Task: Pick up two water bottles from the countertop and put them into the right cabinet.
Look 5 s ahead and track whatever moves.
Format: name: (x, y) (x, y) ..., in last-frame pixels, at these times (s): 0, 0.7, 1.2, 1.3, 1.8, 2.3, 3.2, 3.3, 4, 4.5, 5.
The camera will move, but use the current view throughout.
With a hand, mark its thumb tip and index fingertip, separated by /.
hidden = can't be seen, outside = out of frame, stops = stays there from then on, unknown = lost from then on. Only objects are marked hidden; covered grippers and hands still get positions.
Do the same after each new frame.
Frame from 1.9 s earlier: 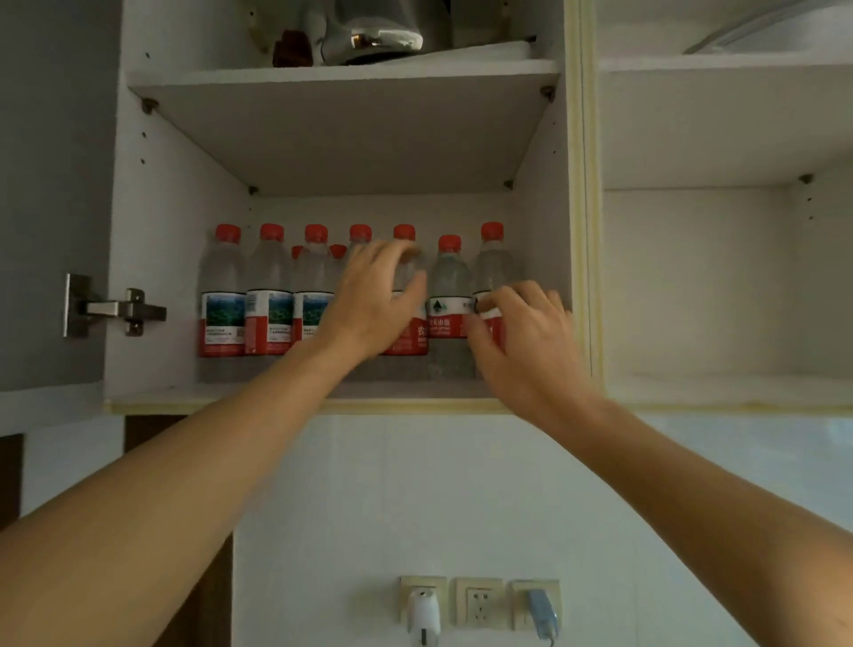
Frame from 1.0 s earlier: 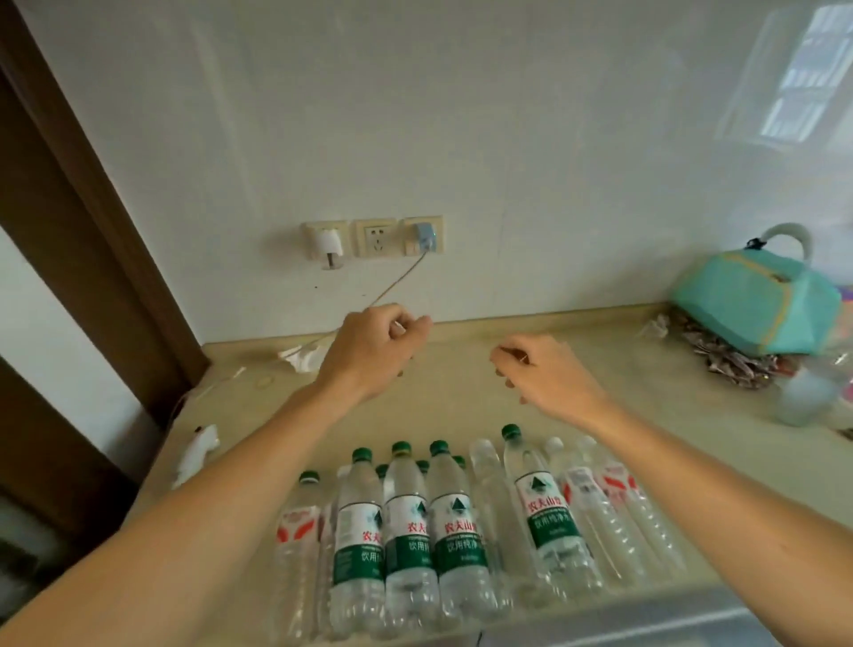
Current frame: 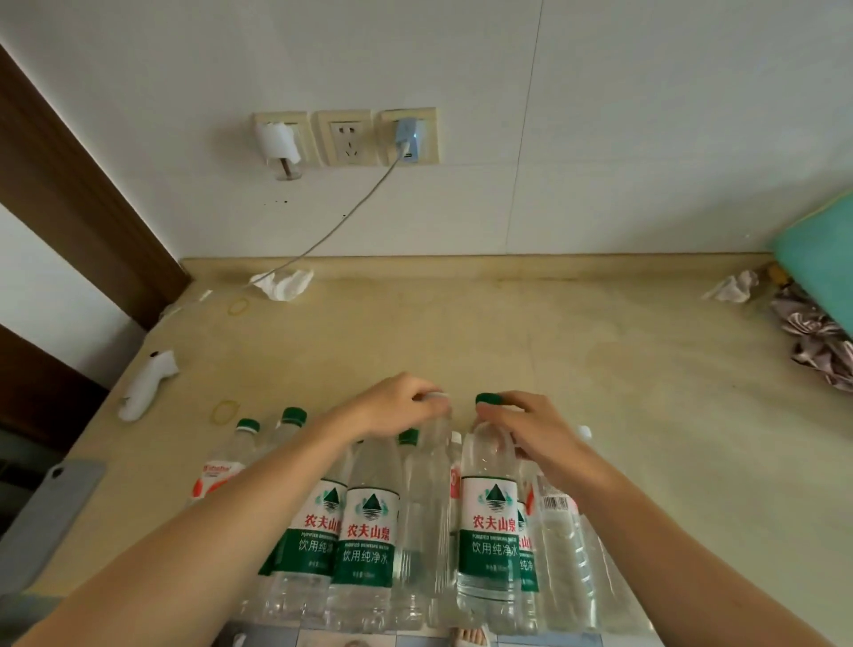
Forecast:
clear unlabeled bottle with long neck and wide cap: (425, 507) (437, 353) (435, 357) (434, 356) (430, 356) (389, 232) hidden hidden hidden hidden hidden
green-label water bottle with green cap: (489, 518) (506, 361) (505, 351) (505, 350) (505, 353) (539, 240) hidden hidden hidden hidden hidden
left hand: (450, 399)/(446, 403) (443, 326)/(434, 297) (449, 345)/(431, 310) (456, 364)/(427, 312) (448, 385)/(431, 341) (428, 266)/(405, 201) unknown
right hand: (476, 406)/(476, 404) (501, 339)/(508, 316) (505, 331)/(515, 301) (503, 336)/(517, 303) (481, 386)/(503, 354) (493, 292)/(530, 254) unknown

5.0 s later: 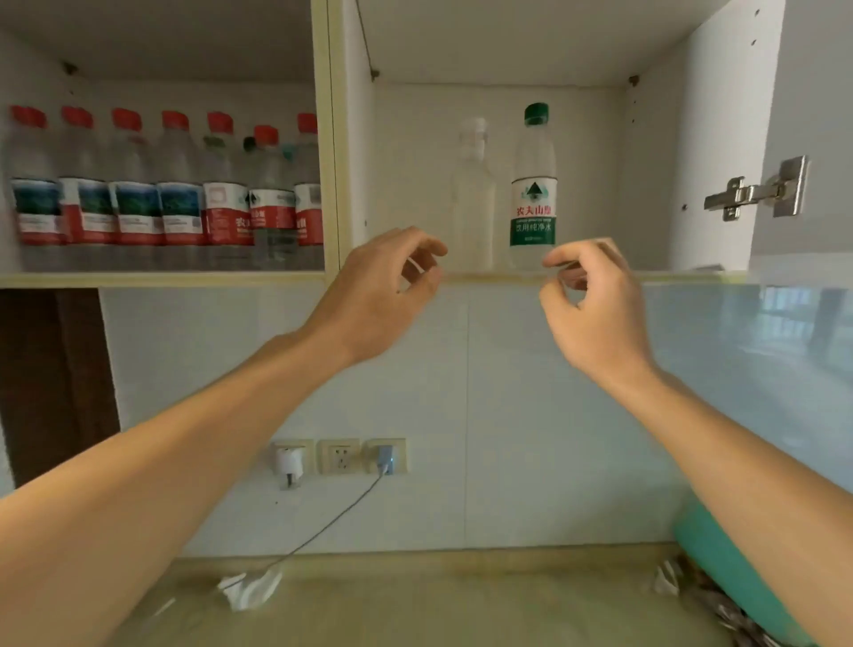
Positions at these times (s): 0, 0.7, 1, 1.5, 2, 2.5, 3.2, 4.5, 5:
green-label water bottle with yellow neck ring: outside outside outside outside outside outside outside (411, 451) (453, 124)
green-label water bottle with green cap: outside outside outside outside outside outside outside (514, 466) (619, 124)
left hand: (435, 266)/(443, 253) outside outside outside (335, 618)/(340, 607) (364, 628)/(359, 601) outside (437, 477)/(405, 423) (473, 146)/(439, 129)
right hand: (553, 286)/(545, 268) outside outside outside outside/(351, 645) outside/(404, 638) outside (479, 511)/(515, 466) (569, 180)/(604, 149)

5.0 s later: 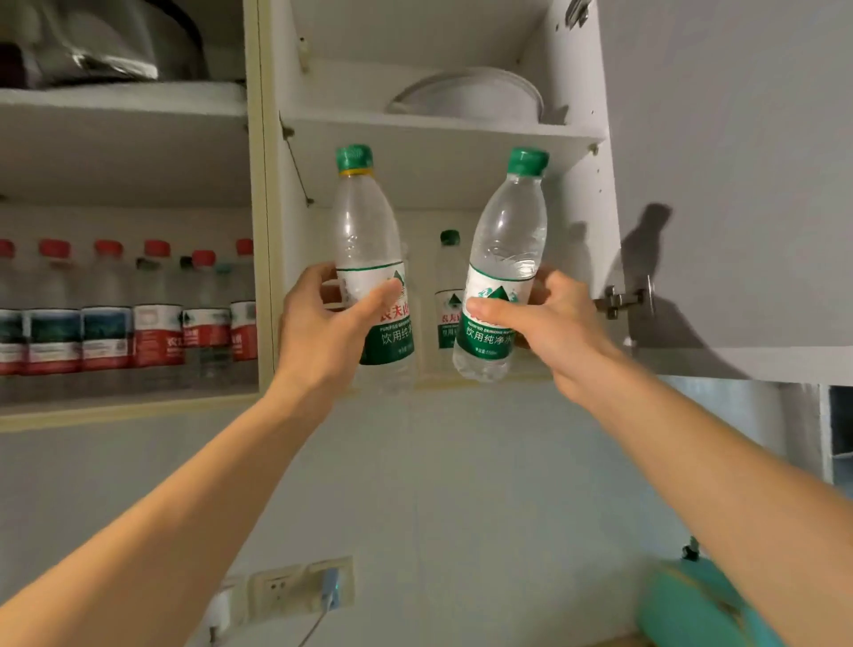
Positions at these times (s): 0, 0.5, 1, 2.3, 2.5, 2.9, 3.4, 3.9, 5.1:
green-label water bottle with yellow neck ring: (372, 273) (379, 299) (400, 302) (423, 298) stops
green-label water bottle with green cap: (501, 271) (469, 295) stops
left hand: (391, 283)/(363, 267) (396, 299)/(376, 296) (410, 303)/(399, 303) (387, 346)/(371, 321) (299, 435)/(286, 419) outside outside outside outside
right hand: (472, 308)/(499, 278) (450, 299)/(464, 302) (453, 303)/(467, 305) (417, 338)/(425, 300) (338, 453)/(355, 403) outside outside outside outside

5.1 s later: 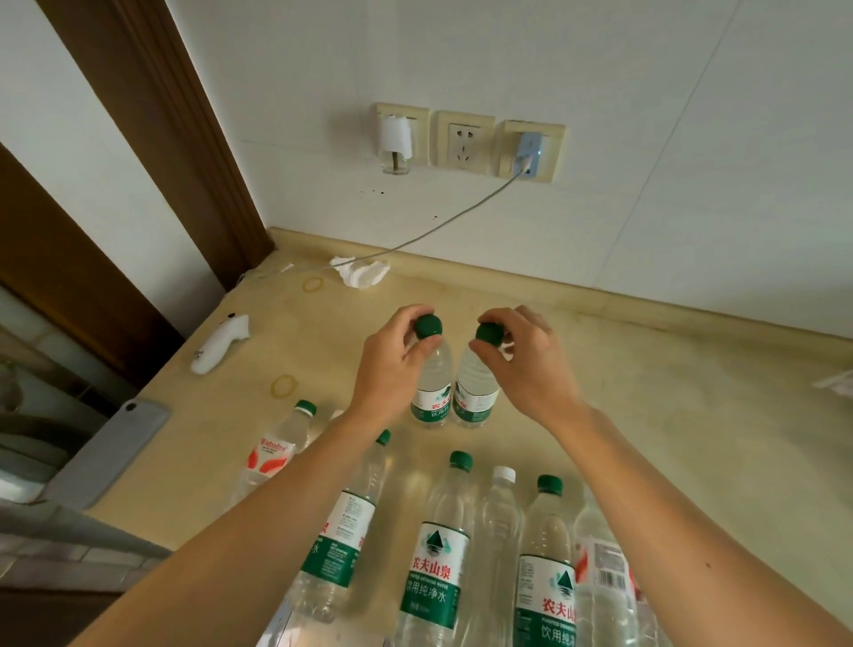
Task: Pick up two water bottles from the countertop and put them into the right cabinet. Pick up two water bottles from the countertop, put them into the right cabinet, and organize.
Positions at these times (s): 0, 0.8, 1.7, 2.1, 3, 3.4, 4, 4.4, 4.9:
green-label water bottle with green cap: (431, 375) (431, 370) (489, 226) hidden hidden hidden hidden hidden hidden
green-label water bottle with green cap: (477, 378) (479, 370) (686, 249) hidden hidden hidden hidden hidden hidden
left hand: (436, 338)/(433, 311) (457, 399)/(429, 366) (530, 288)/(490, 203) unknown
right hand: (476, 345)/(482, 323) (457, 403)/(473, 365) (563, 307)/(606, 240) unknown

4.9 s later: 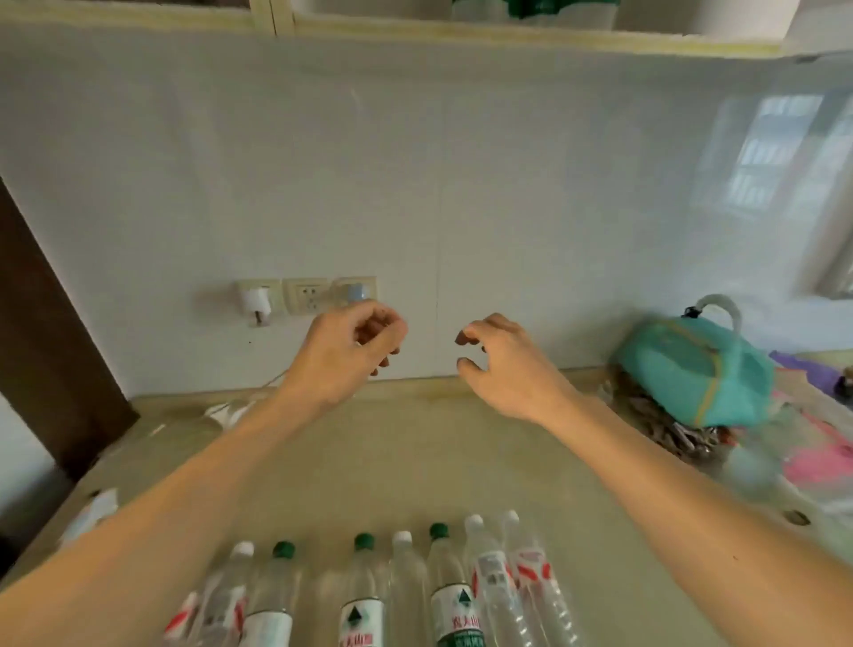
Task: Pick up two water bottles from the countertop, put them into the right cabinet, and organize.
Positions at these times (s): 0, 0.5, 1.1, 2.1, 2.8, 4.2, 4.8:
green-label water bottle with green cap: (361, 607) (361, 607) (362, 585) (340, 471) (346, 458) outside outside
clear unlabeled square bottle with white cap: (407, 598) (407, 598) (403, 589) (378, 478) (386, 477) outside outside
left hand: (401, 327)/(401, 335) (368, 525)/(355, 516) (374, 542)/(363, 539) (341, 475)/(341, 450) (369, 514)/(334, 490) outside outside
right hand: (463, 357)/(458, 338) (430, 530)/(426, 517) (389, 546)/(391, 536) (379, 464)/(373, 441) (381, 522)/(382, 483) outside outside

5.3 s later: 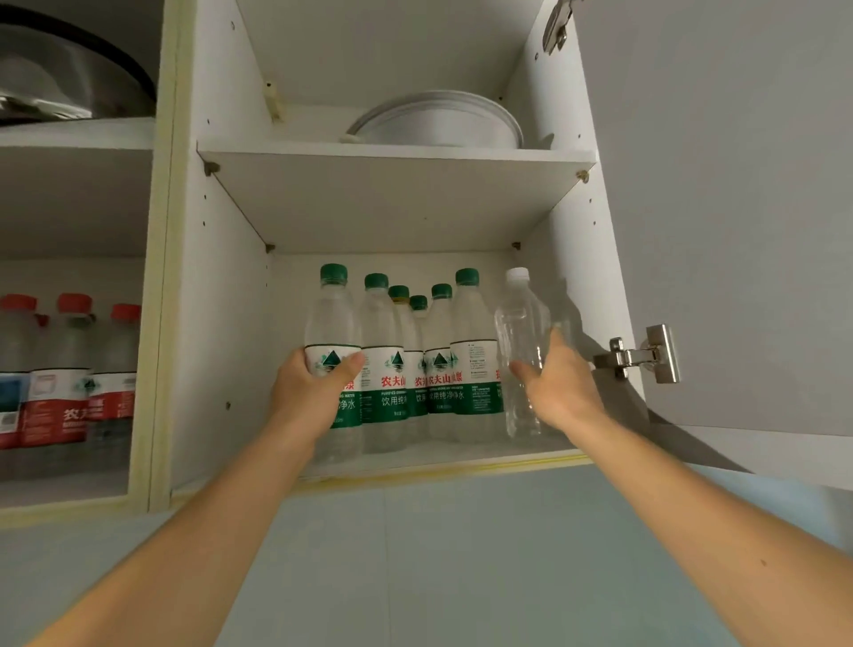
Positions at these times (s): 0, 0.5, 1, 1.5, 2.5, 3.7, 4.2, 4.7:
green-label water bottle with green cap: (382, 367) (382, 367) (356, 365) (353, 366) (357, 367) (296, 375) (294, 375) (278, 375)
green-label water bottle with green cap: (333, 370) (314, 373) (283, 373) (283, 377) (287, 379) (244, 384) stops
left hand: (358, 351)/(342, 357) (341, 359)/(314, 370) (308, 369)/(262, 344) (298, 382)/(305, 307) (287, 380)/(296, 317) (207, 337)/(234, 326) (209, 334)/(232, 327) (220, 336)/(232, 324)
right hand: (513, 360)/(540, 335) (448, 356)/(452, 318) (344, 389)/(377, 362) (342, 398)/(370, 368) (346, 396)/(375, 372) (310, 405)/(335, 388) (312, 404)/(324, 392) (373, 421)/(402, 398)

